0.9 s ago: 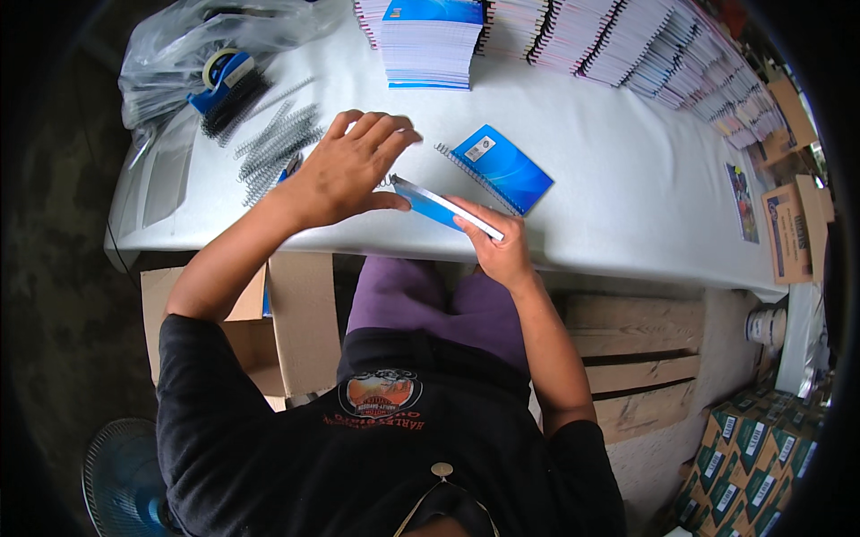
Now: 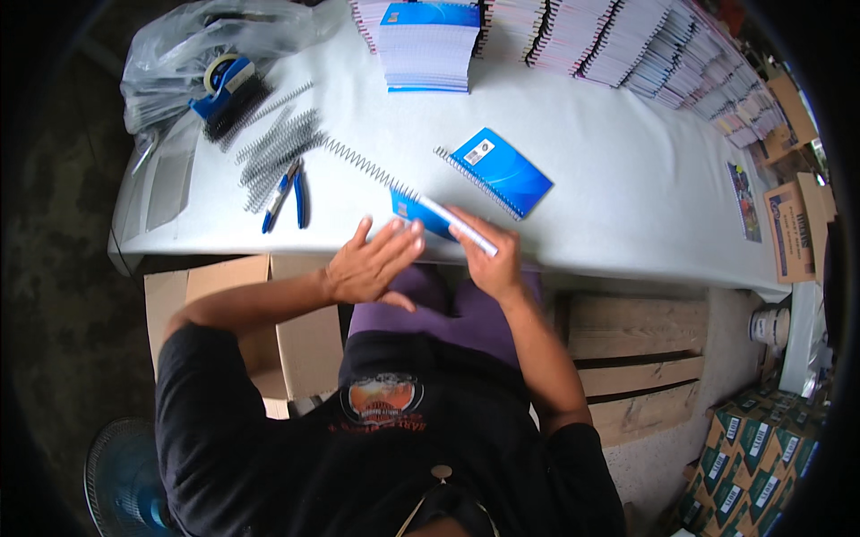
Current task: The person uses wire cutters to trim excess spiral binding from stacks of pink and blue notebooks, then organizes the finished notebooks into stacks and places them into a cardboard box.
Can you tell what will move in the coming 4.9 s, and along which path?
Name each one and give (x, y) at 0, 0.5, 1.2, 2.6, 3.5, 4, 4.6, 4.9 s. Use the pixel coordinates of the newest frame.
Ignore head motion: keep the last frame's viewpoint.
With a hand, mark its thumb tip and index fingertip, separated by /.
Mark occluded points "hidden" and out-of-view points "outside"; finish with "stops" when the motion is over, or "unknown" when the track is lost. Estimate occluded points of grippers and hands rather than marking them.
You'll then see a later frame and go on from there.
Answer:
blue pocket notebook: (438, 220) (450, 217) (463, 232) (452, 210) (524, 164) (516, 156) stops
blue pocket notebook: (430, 13) (430, 13) (430, 13) (430, 13) (430, 13) (430, 7) (479, 205) (478, 197)
metal spiral coil: (372, 169) (412, 180) (381, 156) hidden (539, 147) (528, 136) stops
metal spiral coil: hidden hidden hidden hidden hidden hidden (282, 133) (285, 93)
left hand: (409, 310)/(421, 240) (444, 292)/(438, 216) (452, 293)/(456, 214) (458, 216)/(469, 204) (499, 191)/(489, 152) (429, 25)/(426, 4) (284, 127)/(275, 118) (289, 104)/(289, 106)
right hand: (458, 228)/(448, 203) (461, 238)/(448, 209) (447, 228)/(444, 200) (430, 214)/(433, 204) (523, 210)/(568, 176) (535, 197)/(582, 166) (492, 212)/(488, 195) (490, 203)/(483, 183)

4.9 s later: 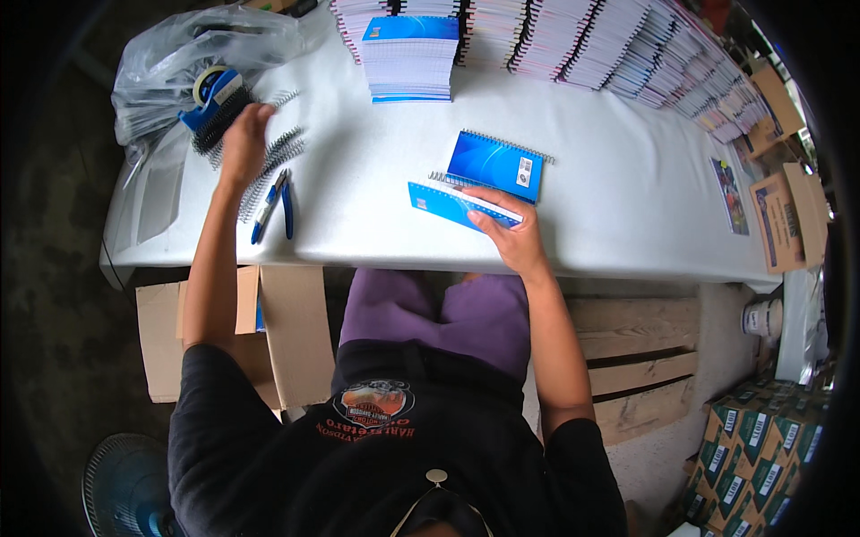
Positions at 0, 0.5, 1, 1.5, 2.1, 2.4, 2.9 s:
blue pocket notebook: (461, 207) (467, 203) (457, 211) (433, 250) (440, 256) (421, 227) (431, 213)
metal spiral coil: (273, 107) (405, 168) (379, 142) (373, 203) (355, 196) (380, 187) (401, 185)
left hand: (277, 118)/(277, 120) (403, 171)/(394, 177) (431, 223)/(427, 148) (414, 225)/(369, 141) (442, 273)/(433, 181) (464, 305)/(472, 236) (471, 252)/(483, 229)
right hand: (472, 212)/(466, 193) (478, 211)/(474, 189) (468, 222)/(465, 201) (440, 247)/(432, 228) (436, 249)/(453, 196) (434, 240)/(463, 186) (449, 234)/(485, 175)

